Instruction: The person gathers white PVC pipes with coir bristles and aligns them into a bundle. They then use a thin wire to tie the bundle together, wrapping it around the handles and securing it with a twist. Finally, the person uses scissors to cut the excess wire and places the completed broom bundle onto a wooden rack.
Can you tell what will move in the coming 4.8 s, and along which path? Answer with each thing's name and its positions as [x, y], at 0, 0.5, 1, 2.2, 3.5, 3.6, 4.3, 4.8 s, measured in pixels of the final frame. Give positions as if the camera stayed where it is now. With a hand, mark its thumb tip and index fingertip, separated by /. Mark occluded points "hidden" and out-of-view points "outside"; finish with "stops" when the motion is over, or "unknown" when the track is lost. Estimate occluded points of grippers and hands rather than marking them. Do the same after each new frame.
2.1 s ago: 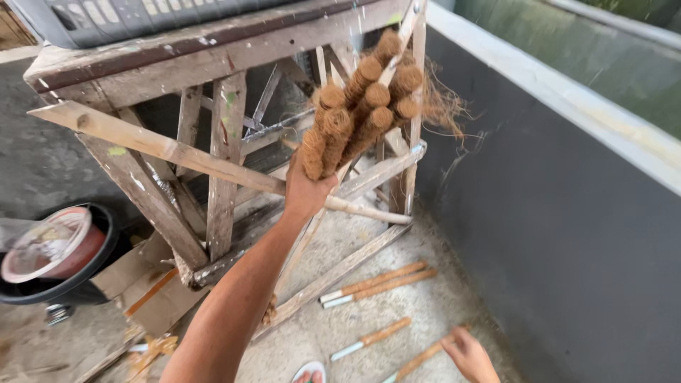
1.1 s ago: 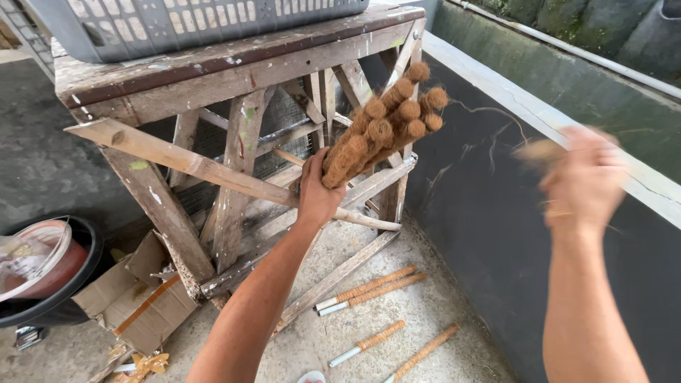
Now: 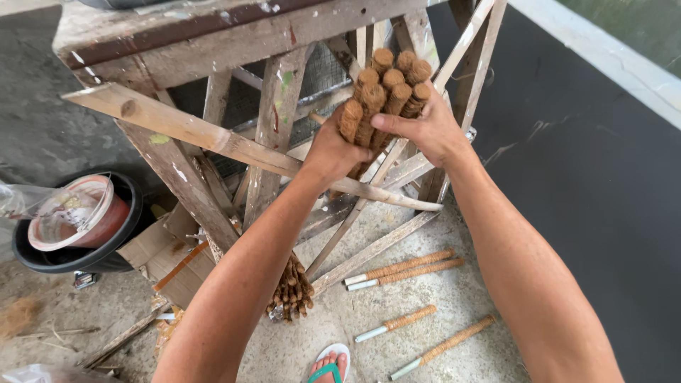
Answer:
bundle of long coir-wrapped poles: [383, 106] [372, 124] [376, 133] [439, 76] outside outside outside [581, 223]
left hand: [375, 156]/[357, 106] [367, 150]/[358, 105] [378, 146]/[360, 100] [435, 113]/[412, 9] unknown
right hand: [374, 121]/[387, 77] [362, 135]/[376, 100] [380, 150]/[383, 122] [399, 121]/[424, 73] outside outside outside [613, 255]/[621, 249]

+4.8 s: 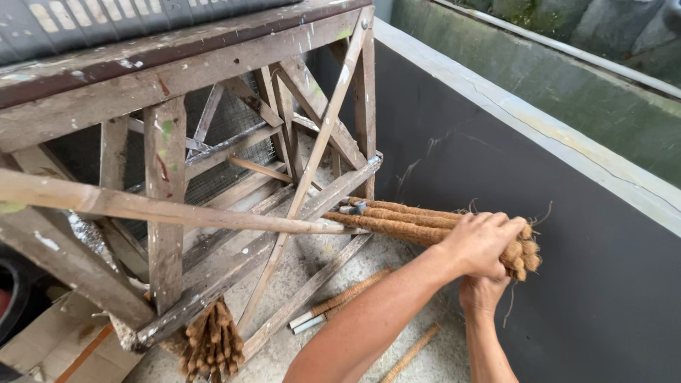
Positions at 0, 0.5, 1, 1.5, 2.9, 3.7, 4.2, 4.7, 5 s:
bundle of long coir-wrapped poles: [442, 229] [423, 198] [416, 194] [405, 213] [332, 253] [332, 253] hidden hidden hidden
left hand: [500, 272]/[523, 221] [454, 207]/[468, 161] [435, 225]/[438, 182] [367, 340]/[360, 300] outside unknown
right hand: [475, 251]/[480, 243] [436, 204]/[448, 193] [440, 208]/[447, 198] [429, 238]/[445, 226] outside outside outside outside outside

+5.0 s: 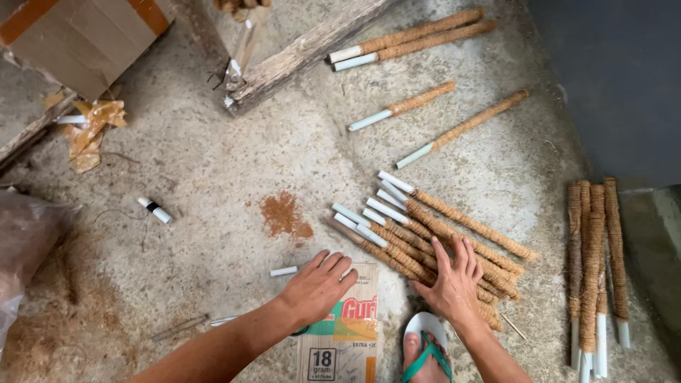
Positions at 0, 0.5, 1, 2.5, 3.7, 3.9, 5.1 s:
large bunch of coir-wrapped PVC pipes: [431, 247] [458, 233] [470, 221] [466, 189] [412, 175] [403, 179] [413, 176]
single coir-wrapped PVC pipe: [462, 129] [462, 129] [462, 129] [462, 129] [462, 129] [466, 125] [405, 190]
left hand: [326, 296]/[348, 274] [415, 271]/[458, 222] [423, 259]/[460, 216] [467, 224]/[430, 159] [411, 207]/[392, 154] [403, 209]/[384, 155] [418, 209]/[388, 146]
right hand: [414, 286]/[435, 237] [426, 277]/[449, 224] [444, 277]/[464, 206] [399, 237]/[415, 189] [435, 156]/[435, 123] [444, 156]/[427, 140] [436, 207]/[435, 169]

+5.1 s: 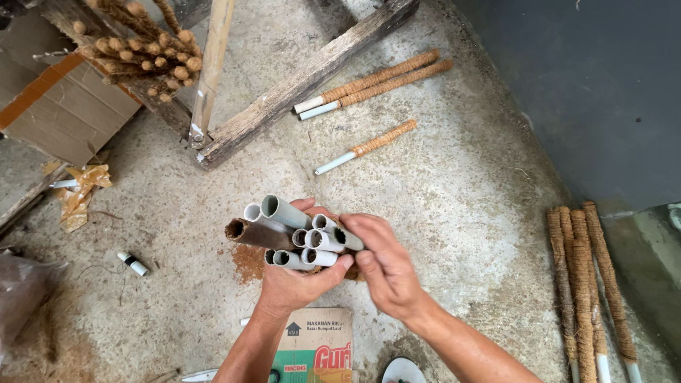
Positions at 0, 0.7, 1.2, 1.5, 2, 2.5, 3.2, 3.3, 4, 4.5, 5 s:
large bunch of coir-wrapped PVC pipes: [298, 240] [325, 239] [334, 245] [332, 244] [330, 245] [325, 251] [314, 248] [314, 249] [316, 247] [317, 246] [324, 244]
single coir-wrapped PVC pipe: [346, 240] [382, 249] [394, 252] [389, 252] [378, 255] [369, 260] [362, 256] [359, 257] [357, 254] [358, 255] [365, 258]
small bunch of coir-wrapped PVC pipes: [585, 296] [585, 296] [612, 307] [596, 309] [580, 301] [519, 293] [491, 241] [491, 241] [488, 262] [487, 267] [541, 183]
left hand: [347, 261]/[312, 204] [365, 260]/[323, 202] [367, 263]/[325, 204] [366, 265]/[319, 202] [365, 266]/[324, 204] [360, 266]/[317, 207] [354, 266]/[312, 207] [353, 266]/[311, 207] [356, 267]/[315, 205] [355, 265]/[313, 205] [364, 263]/[335, 213]
right hand: [359, 259]/[351, 223] [403, 287]/[424, 240] [573, 307]/[664, 283] [572, 306]/[626, 293] [558, 303]/[603, 293] [520, 268]/[515, 268] [445, 269]/[501, 211] [446, 247]/[485, 187] [469, 284]/[466, 234] [469, 274]/[470, 248] [463, 206]/[498, 171]

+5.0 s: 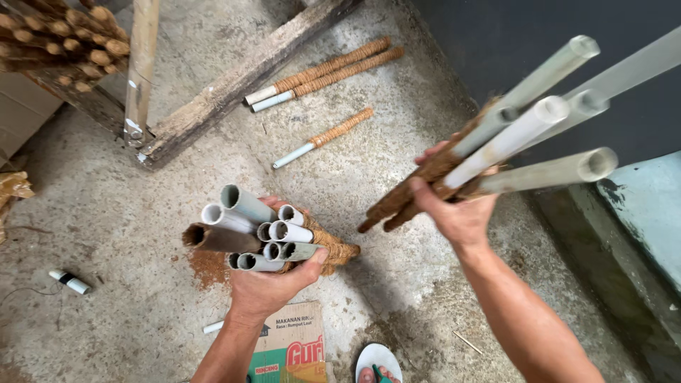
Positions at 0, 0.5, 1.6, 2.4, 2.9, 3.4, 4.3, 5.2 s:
large bunch of coir-wrapped PVC pipes: [275, 240] [302, 231] [306, 213] [286, 253] [285, 250] [352, 250] [351, 234] [353, 220]
small bunch of coir-wrapped PVC pipes: [484, 154] [367, 212] [345, 205] [322, 255] [316, 247] hidden hidden hidden
short coir-wrapped PVC pipe: [323, 137] [323, 137] [323, 137] [323, 137] [323, 137] [323, 137] [311, 127] [311, 132]
pair of coir-wrapped PVC pipes: [323, 74] [323, 74] [323, 74] [323, 74] [323, 74] [323, 74] [323, 74] [344, 92]
left hand: [320, 254]/[283, 206] [339, 263]/[316, 203] [345, 263]/[277, 160] [336, 289]/[300, 202] [325, 282]/[290, 217] [294, 219]/[282, 208] [301, 214]/[264, 240] [308, 212]/[266, 242]
right hand: [414, 185]/[445, 146] [343, 289]/[332, 178] [326, 302]/[325, 170] [302, 294]/[316, 203] [301, 292]/[308, 199] [308, 261]/[299, 192] [303, 143]/[289, 117] [323, 110]/[324, 85]

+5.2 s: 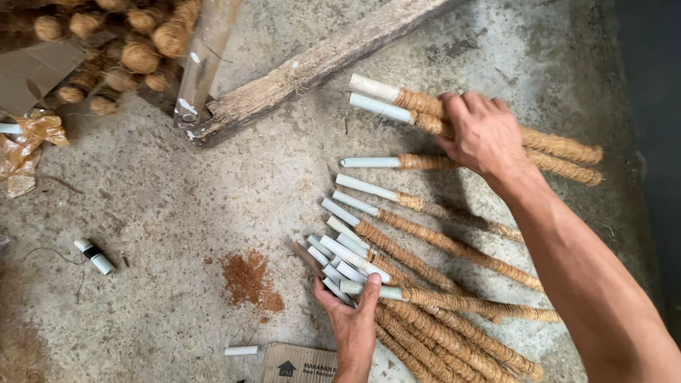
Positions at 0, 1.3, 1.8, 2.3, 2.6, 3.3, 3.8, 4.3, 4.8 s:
large bunch of coir-wrapped PVC pipes: [426, 303] [411, 333] [410, 343] [399, 350] [395, 359] [404, 362] [464, 371] outside [456, 355]
pair of coir-wrapped PVC pipes: [473, 128] [435, 260] hidden hidden hidden hidden hidden hidden hidden
left hand: [377, 276]/[315, 275] [368, 293]/[312, 277] [372, 323]/[315, 301] [369, 342]/[333, 338] [385, 354]/[346, 321] [405, 373]/[370, 321] outside/[406, 336] outside/[383, 334] outside/[389, 304]
right hand: [437, 141]/[451, 109] [423, 281]/[428, 243] [407, 350]/[428, 267] [397, 365]/[421, 286] [390, 381]/[406, 294] [415, 377]/[432, 298] outside/[492, 336] outside/[405, 347] outside/[415, 315]

